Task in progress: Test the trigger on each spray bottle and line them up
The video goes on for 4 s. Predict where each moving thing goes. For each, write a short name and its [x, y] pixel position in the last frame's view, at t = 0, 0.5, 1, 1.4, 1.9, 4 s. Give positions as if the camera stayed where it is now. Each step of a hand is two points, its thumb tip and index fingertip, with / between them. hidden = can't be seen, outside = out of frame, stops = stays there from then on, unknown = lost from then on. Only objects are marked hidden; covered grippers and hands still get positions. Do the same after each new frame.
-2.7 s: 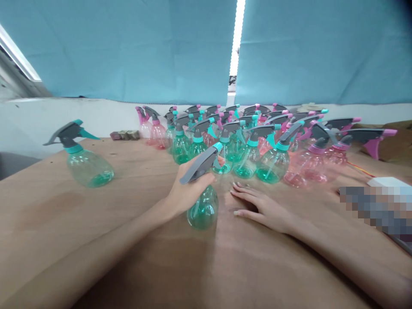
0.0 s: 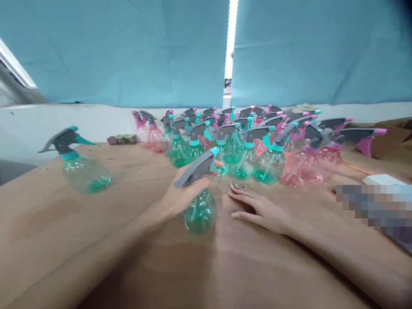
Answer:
left hand: [213, 179]/[223, 164] [214, 180]/[224, 165] [212, 182]/[222, 169] [209, 184]/[213, 180] [214, 181]/[223, 168] [94, 195]/[98, 198]

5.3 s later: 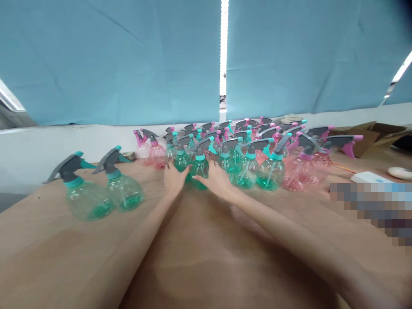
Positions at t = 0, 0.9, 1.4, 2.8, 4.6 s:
green spray bottle with grey head: [200, 167] [229, 208] [240, 220] [204, 198] [206, 225]
pale green spray bottle with grey head: [225, 164] [225, 164] [225, 164] [226, 172] [235, 178]
left hand: [190, 165]/[174, 159] [211, 195]/[216, 199] [245, 238]/[233, 202] [204, 209]/[193, 189] [213, 200]/[220, 183]
right hand: [195, 176]/[206, 158] [223, 221]/[234, 195] [243, 242]/[242, 203] [222, 175]/[228, 160] [248, 252]/[234, 216]

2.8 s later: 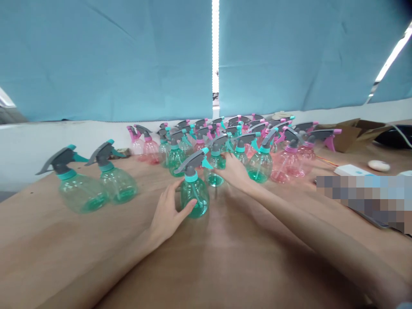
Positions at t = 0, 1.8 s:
green spray bottle with grey head: [194, 190] [192, 211]
left hand: [193, 199]/[184, 181] [199, 189]/[207, 173]
right hand: [212, 169]/[219, 154] [233, 237]/[222, 206]

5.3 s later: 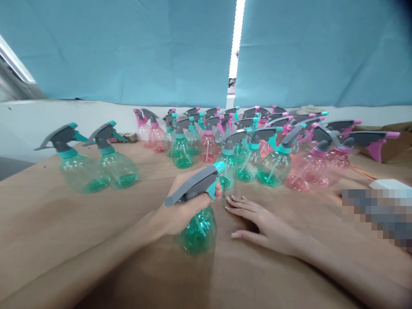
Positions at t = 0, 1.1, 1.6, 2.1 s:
left hand: [213, 197]/[216, 196] [218, 209]/[235, 200] unknown

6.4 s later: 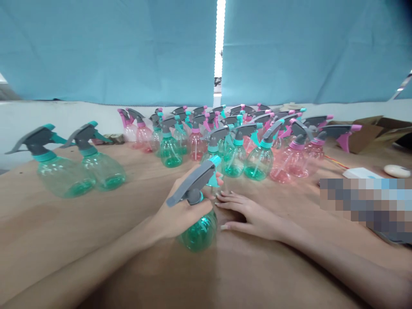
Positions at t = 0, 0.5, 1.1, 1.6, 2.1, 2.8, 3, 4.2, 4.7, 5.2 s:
green spray bottle with grey head: [197, 215] [197, 218] [196, 221] [176, 231] [141, 180] [130, 166] [130, 166] [116, 163] stops
pale green spray bottle with grey head: [212, 155] [212, 155] [212, 155] [212, 155] [212, 155] [212, 155] [212, 155] [212, 155] [211, 164] [199, 188]

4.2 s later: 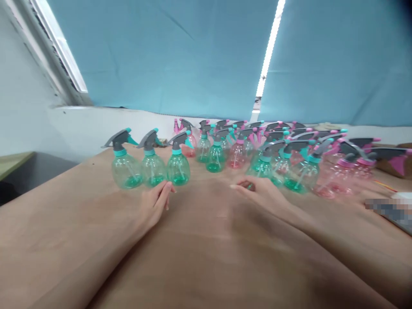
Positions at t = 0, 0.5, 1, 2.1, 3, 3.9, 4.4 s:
pale green spray bottle with grey head: [263, 167] [261, 169] [263, 187] [279, 195] [275, 196] stops
left hand: [170, 184]/[174, 195] [213, 200]/[210, 211] [283, 181]/[268, 160] [290, 176]/[295, 169] [286, 178]/[294, 173] [291, 177]/[294, 168] [288, 178]/[293, 168]
right hand: [234, 185]/[236, 187] [256, 174]/[269, 158] [253, 197]/[262, 171] [294, 233]/[276, 199] [293, 230]/[276, 199] [292, 227]/[276, 198] [291, 224]/[276, 200]

